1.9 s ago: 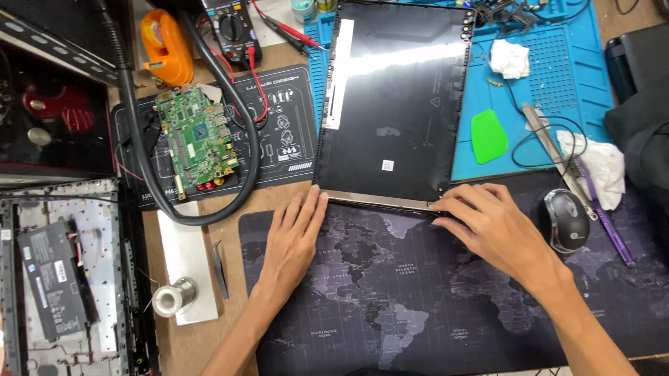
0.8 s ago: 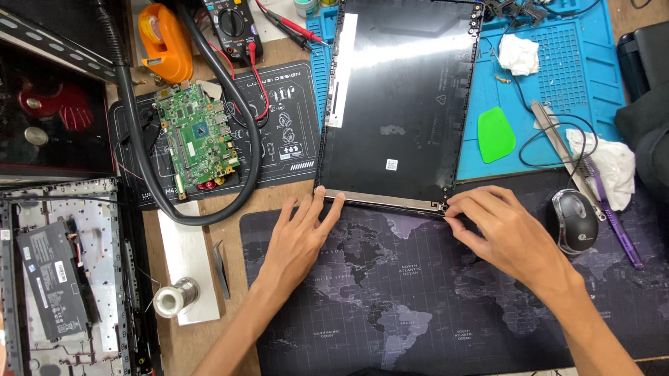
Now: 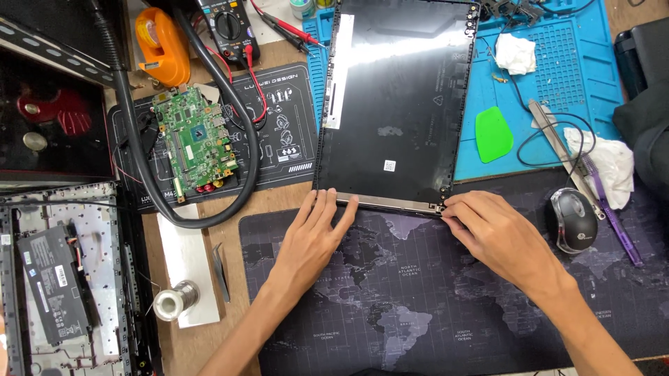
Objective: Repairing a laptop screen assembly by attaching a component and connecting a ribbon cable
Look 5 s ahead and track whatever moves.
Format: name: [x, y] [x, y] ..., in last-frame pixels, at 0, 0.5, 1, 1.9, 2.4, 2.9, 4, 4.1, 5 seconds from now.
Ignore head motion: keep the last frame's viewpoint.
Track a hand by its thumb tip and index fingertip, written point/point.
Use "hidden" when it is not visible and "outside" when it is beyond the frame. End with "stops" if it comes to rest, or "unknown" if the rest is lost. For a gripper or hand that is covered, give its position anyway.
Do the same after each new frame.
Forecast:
left hand: [325, 217]/[354, 198] [333, 223]/[355, 198] [353, 226]/[376, 201] [379, 212]/[388, 203] [385, 215]/[392, 202] [386, 216]/[394, 204] [370, 226]/[385, 209] [362, 225]/[381, 209] [362, 227]/[377, 210]
right hand: [446, 219]/[450, 216] [444, 220]/[448, 214] [445, 220]/[448, 215] [445, 217]/[448, 214] [449, 214]/[451, 209] [448, 227]/[441, 223] [460, 220]/[439, 214] stops

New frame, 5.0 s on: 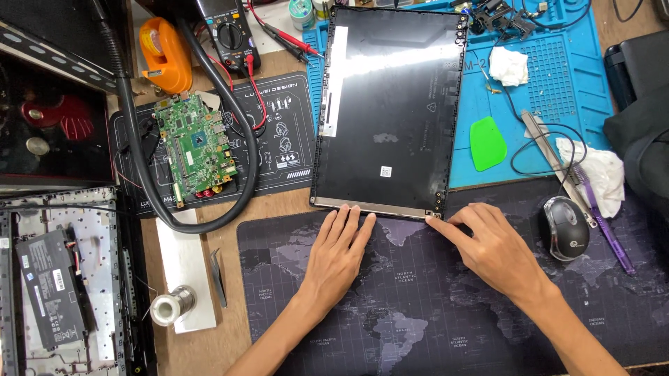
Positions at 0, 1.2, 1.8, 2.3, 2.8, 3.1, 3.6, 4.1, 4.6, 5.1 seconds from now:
left hand: [360, 233]/[374, 217] [353, 231]/[365, 213] [361, 229]/[375, 217] [373, 232]/[395, 218] [394, 240]/[411, 218] stops

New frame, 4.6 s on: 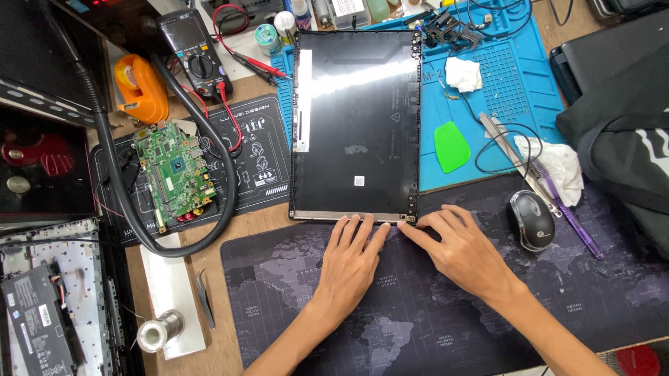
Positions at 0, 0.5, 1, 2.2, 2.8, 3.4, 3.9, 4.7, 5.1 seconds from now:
left hand: [374, 245]/[386, 225] [374, 243]/[386, 224] [373, 244]/[386, 224] [368, 243]/[383, 224] [362, 246]/[378, 226] [369, 240]/[391, 226] [371, 239]/[403, 225] stops
right hand: [431, 233]/[402, 224] [427, 235]/[397, 225] [426, 235]/[395, 225] [415, 237]/[395, 225] [404, 245]/[388, 231] [427, 228]/[426, 217] [431, 223]/[430, 218] [416, 219]/[417, 217] [419, 219]/[420, 221]

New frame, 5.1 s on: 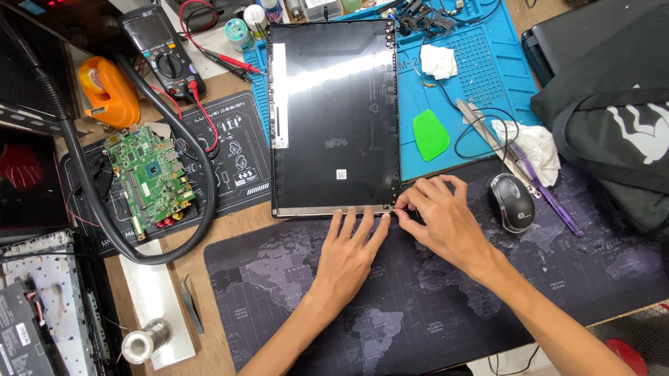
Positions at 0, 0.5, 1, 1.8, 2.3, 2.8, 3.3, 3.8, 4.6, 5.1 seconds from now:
thin black display cable with connectors: [402, 208] [396, 204] [407, 189] [396, 176] [397, 174] [399, 168] stops
left hand: [363, 234]/[388, 216] [363, 237]/[388, 218] [362, 233]/[393, 211] [369, 233]/[388, 210] [370, 229]/[390, 207] [380, 227]/[389, 214] stops
right hand: [402, 210]/[403, 211] [397, 207]/[398, 203] [413, 192]/[411, 178] [392, 176]/[391, 174] [393, 174]/[395, 170] [393, 171]/[395, 166] [418, 134]/[415, 107] [436, 163]/[435, 157] [406, 173]/[404, 163] [404, 170]/[404, 162]

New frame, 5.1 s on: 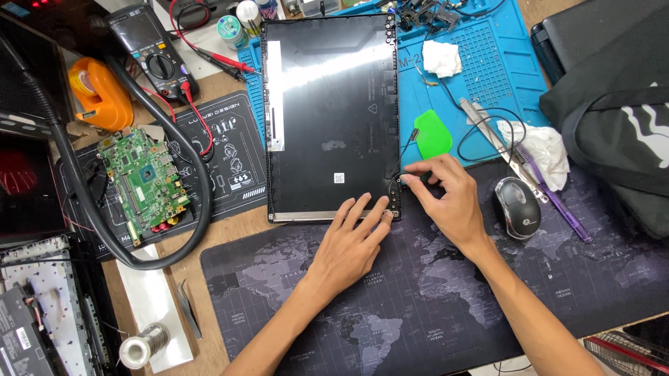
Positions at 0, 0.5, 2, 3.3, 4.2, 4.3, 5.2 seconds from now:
thin black display cable with connectors: [399, 171] [399, 173] [398, 188] [411, 200] [405, 206] [406, 204] [403, 198]
left hand: [375, 233]/[392, 218] [379, 234]/[388, 219] [378, 236]/[389, 220] [380, 234]/[401, 201] [382, 234]/[399, 203] [380, 234]/[398, 205] [381, 235]/[396, 209]
right hand: [405, 177]/[405, 168] [411, 173]/[407, 163] [403, 188]/[402, 185] [427, 207]/[425, 199] [414, 216]/[408, 214] [416, 211]/[413, 210] [413, 208]/[415, 201]

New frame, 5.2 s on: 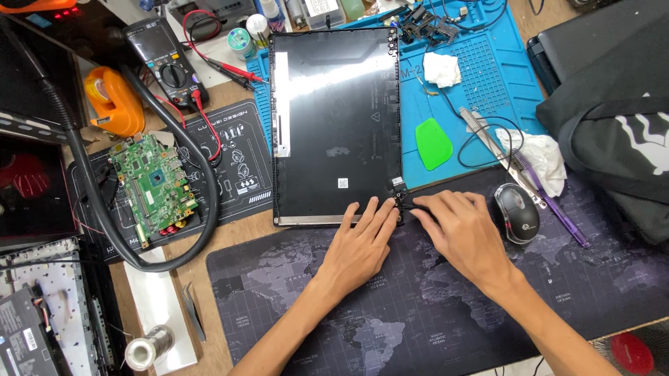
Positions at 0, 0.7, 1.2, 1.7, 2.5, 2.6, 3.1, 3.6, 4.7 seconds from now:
green plastic pry card: [433, 144] [433, 144] [433, 144] [416, 134] [404, 133] [404, 132] [404, 132] [407, 137] [440, 122]
thin black display cable with connectors: [405, 202] [398, 204] [413, 192] [405, 189] [399, 181] [399, 181] [401, 188] [399, 178] [406, 185]
right hand: [415, 211]/[416, 204] [401, 201]/[396, 203] [418, 209]/[412, 197] [420, 206]/[409, 200] [406, 150]/[413, 119] [404, 146]/[418, 115] [404, 208]/[410, 190] [413, 142]/[422, 119] [412, 191]/[411, 190]

